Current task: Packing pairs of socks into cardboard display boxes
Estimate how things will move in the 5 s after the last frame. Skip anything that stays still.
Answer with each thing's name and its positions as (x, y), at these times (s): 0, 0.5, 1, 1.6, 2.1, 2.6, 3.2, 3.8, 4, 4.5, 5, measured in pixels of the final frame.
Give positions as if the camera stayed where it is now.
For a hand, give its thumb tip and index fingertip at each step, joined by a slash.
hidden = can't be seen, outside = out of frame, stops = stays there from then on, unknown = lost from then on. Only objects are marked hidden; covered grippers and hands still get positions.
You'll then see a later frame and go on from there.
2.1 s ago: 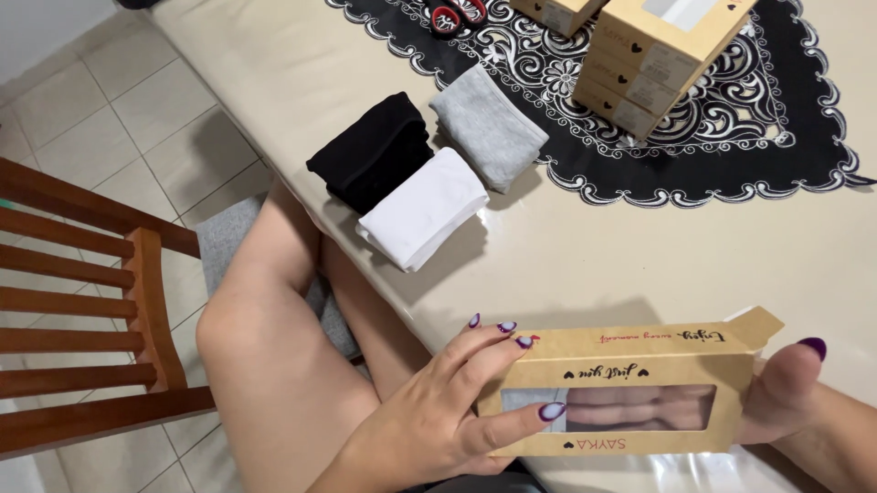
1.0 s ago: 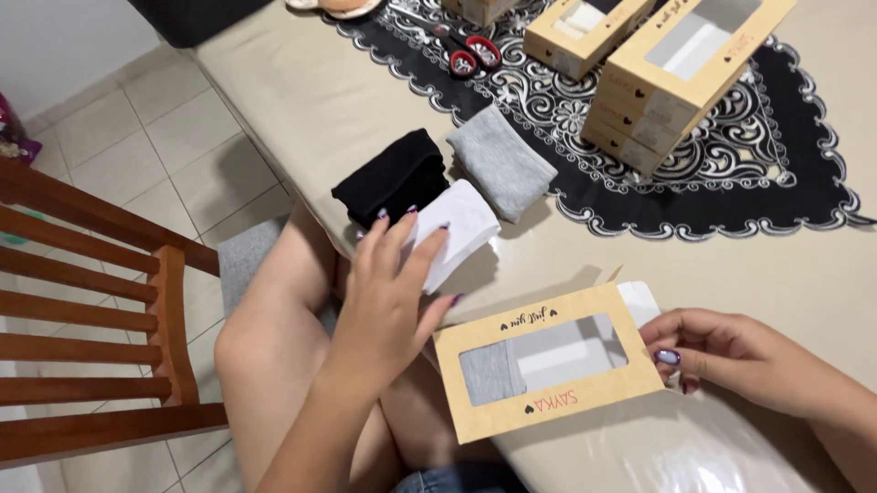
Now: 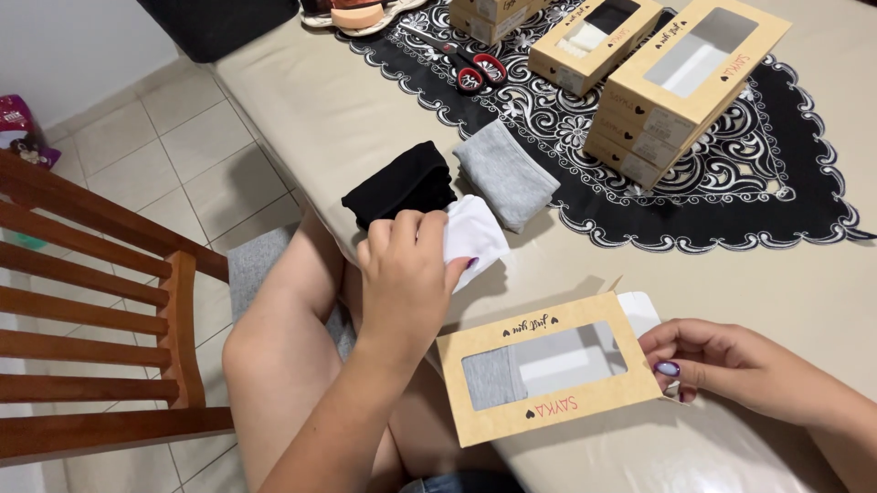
tan cardboard display box with open flap: (548, 368) (546, 369) (547, 369) (562, 358) (562, 358) (562, 358) (554, 371) (548, 359) (547, 353) (523, 358) (523, 358)
folded white socks: (466, 241) (465, 240) (452, 267) (515, 319) (655, 376) (727, 286) (679, 355) (695, 309) (684, 354) (551, 412) (548, 422)
left hand: (465, 262)/(442, 225) (464, 253)/(443, 239) (462, 263)/(448, 229) (521, 311)/(506, 266) (648, 376)/(618, 337) (540, 387)/(537, 352) (505, 425)/(480, 333) (526, 426)/(473, 331) (539, 407)/(484, 319) (526, 412)/(526, 381) (518, 405)/(509, 417)
right hand: (669, 366)/(634, 355) (666, 368)/(632, 355) (666, 368)/(633, 355) (712, 346)/(693, 336) (731, 460)/(738, 414) (753, 326)/(738, 287) (696, 366)/(680, 353) (746, 329)/(739, 290) (737, 361)/(714, 320) (630, 413)/(635, 380) (643, 408)/(635, 381)

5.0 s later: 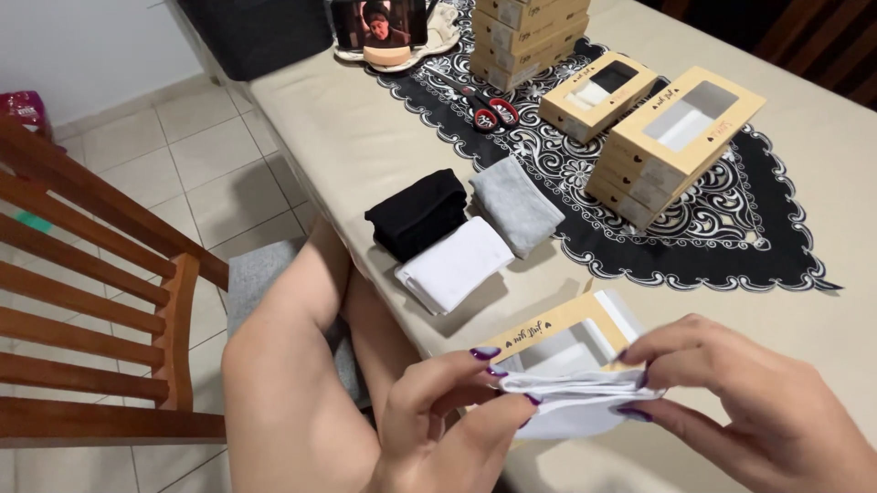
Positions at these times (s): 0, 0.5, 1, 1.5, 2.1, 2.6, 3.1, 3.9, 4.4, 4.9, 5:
folded white socks: (575, 401) (581, 394) (609, 438) (651, 431) (631, 415) (641, 407) (636, 441) (630, 411) (650, 437) (666, 438) (655, 441)
left hand: (537, 402)/(533, 407) (533, 443)/(538, 408) (561, 455)/(511, 400) outside/(596, 478) (532, 448)/(560, 428) (551, 452)/(580, 477) (596, 429)/(577, 439) (576, 366)/(568, 392) (588, 427)/(603, 405) (641, 465)/(634, 403) (651, 476)/(638, 394)
right hand: (646, 413)/(640, 387) (642, 405)/(625, 377) (656, 439)/(659, 402) (692, 473)/(700, 439) (679, 468)/(642, 420) (659, 445)/(646, 400) (670, 473)/(684, 482) (697, 419)/(657, 417) (696, 442)/(691, 458) (668, 458)/(624, 388) (665, 451)/(616, 414)

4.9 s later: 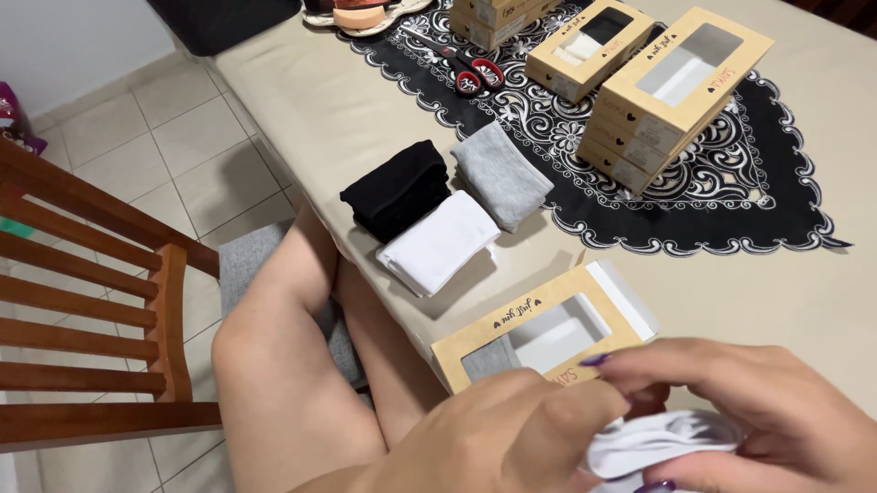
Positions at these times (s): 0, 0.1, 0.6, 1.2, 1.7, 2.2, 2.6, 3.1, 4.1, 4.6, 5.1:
tan cardboard display box with open flap: (534, 342) (534, 342) (534, 342) (534, 342) (534, 342) (534, 342) (534, 342) (534, 342) (534, 342) (540, 351) (549, 362)
folded white socks: (655, 441) (643, 445) (655, 444) (669, 379) (693, 420) (665, 456) (632, 452) (597, 395) (576, 391) (674, 258) (657, 325)
folded grey socks: (489, 362) (489, 362) (489, 362) (489, 362) (489, 362) hidden hidden hidden hidden (494, 372) (499, 380)
left hand: (626, 473)/(618, 406) (637, 484)/(622, 395) (626, 461)/(587, 357) (589, 445)/(600, 402) (584, 451)/(582, 450) (605, 453)/(623, 474) (620, 412)/(599, 431) (530, 372)/(557, 317) (534, 365)/(531, 303) (509, 425)/(481, 337) (499, 451)/(485, 332)
right hand: (658, 460)/(611, 380) (654, 455)/(601, 411) (654, 415)/(631, 396) (742, 333)/(733, 288) (773, 387)/(756, 338) (724, 444)/(694, 428) (663, 430)/(643, 414) (641, 376)/(632, 354) (621, 378)/(621, 351) (708, 273)/(688, 258) (670, 325)/(659, 318)

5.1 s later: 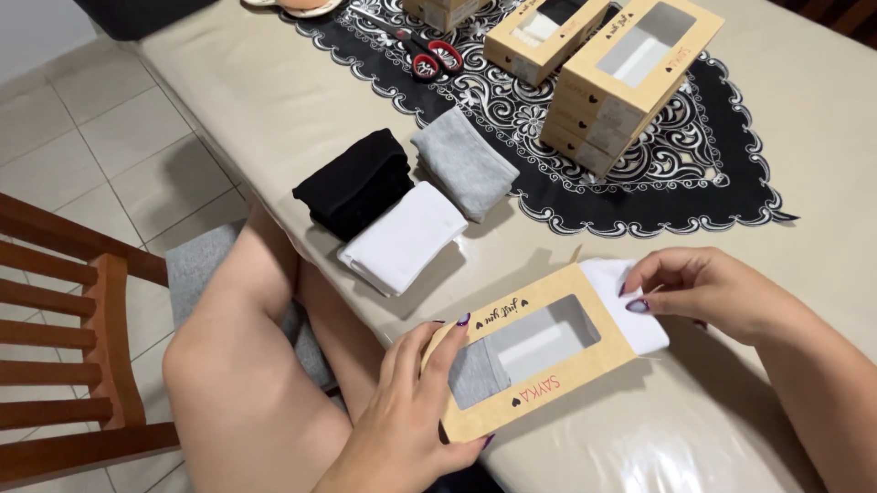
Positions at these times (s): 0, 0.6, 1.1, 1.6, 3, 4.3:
tan cardboard display box with open flap: (526, 353) (540, 370) (550, 382) (546, 378) (524, 354) (515, 355)
folded white socks: (626, 304) (575, 366) (537, 387) (537, 383) (516, 350) (515, 348)
folded black socks: (351, 175) (351, 175) (351, 175) (351, 175) (351, 175) (408, 166)
folded grey socks: (476, 374) (481, 387) (476, 398) (475, 397) (463, 376) (463, 373)
left hand: (480, 446)/(459, 326) (481, 439)/(468, 352) (487, 450)/(477, 365) (481, 447)/(468, 363) (479, 455)/(451, 334) (398, 188)/(382, 169)
right hand: (639, 303)/(628, 297) (662, 327)/(623, 321) (654, 360)/(570, 347) (668, 322)/(596, 317) (617, 316)/(587, 280) (639, 292)/(620, 283)

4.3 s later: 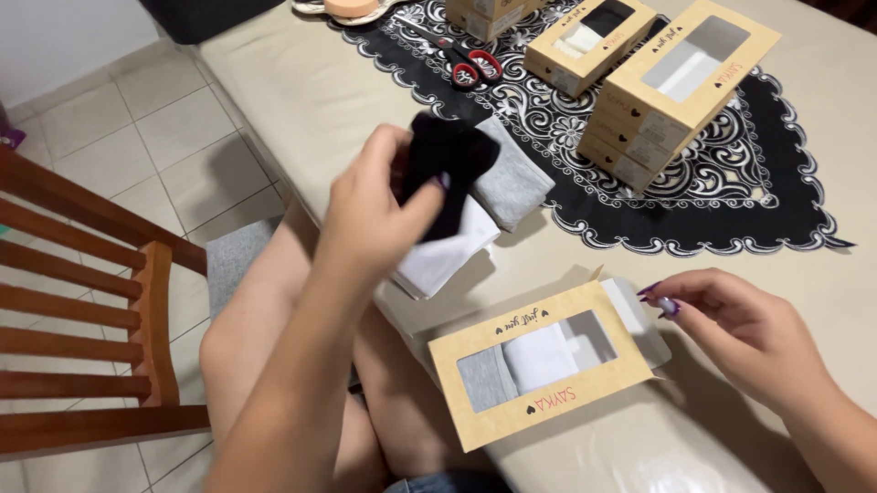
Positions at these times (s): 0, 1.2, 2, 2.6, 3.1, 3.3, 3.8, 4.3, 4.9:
tan cardboard display box with open flap: (539, 364) (542, 365) (552, 347) stops
folded black socks: (444, 171) (630, 345) (591, 369) (588, 418) (577, 410) (589, 471) (600, 447) (635, 431) (629, 376)
left hand: (433, 192)/(419, 173) (539, 376)/(526, 307) (530, 379)/(548, 355) (529, 422)/(558, 420) (538, 424)/(494, 421) (539, 453)/(494, 462) (511, 466)/(521, 474) (500, 461)/(514, 451) (516, 436)/(492, 418)
right hand: (671, 310)/(651, 299) (666, 339)/(660, 322) (668, 368)/(668, 345) (701, 416)/(675, 399) (677, 426)/(632, 406) (658, 471)/(669, 454) (659, 436)/(611, 405) (721, 445)/(695, 410) (758, 357)/(695, 334)

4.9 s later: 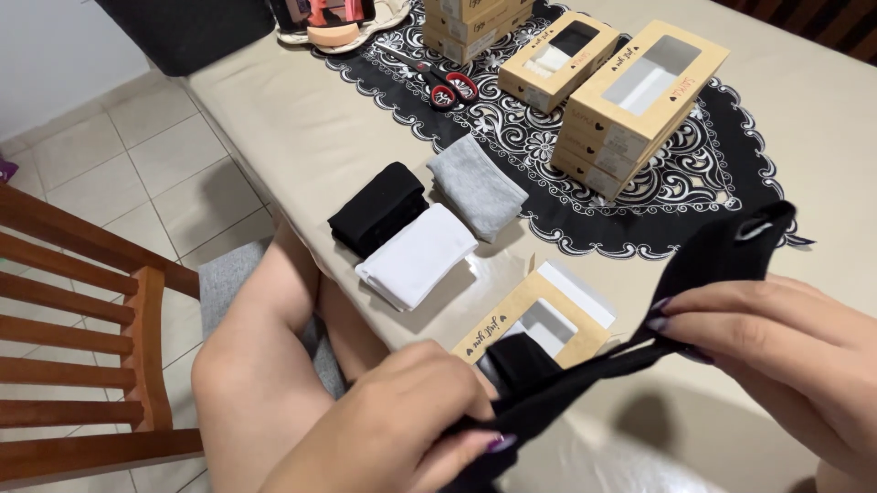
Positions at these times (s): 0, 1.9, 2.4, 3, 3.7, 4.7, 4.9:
folded black socks: (603, 370) (609, 397) (626, 367) (624, 374) (626, 380) (640, 434) (640, 454)
left hand: (500, 432)/(479, 418) (481, 369)/(512, 352) (390, 272)/(414, 350) (519, 381)/(516, 377) (570, 475)/(547, 477) (608, 443)/(588, 456) (594, 440)/(588, 461)
right hand: (724, 347)/(667, 329) (743, 371)/(711, 326) (786, 326)/(720, 294) (785, 342)/(731, 309) (636, 415)/(608, 361) (677, 470)/(650, 453) outside/(653, 469)

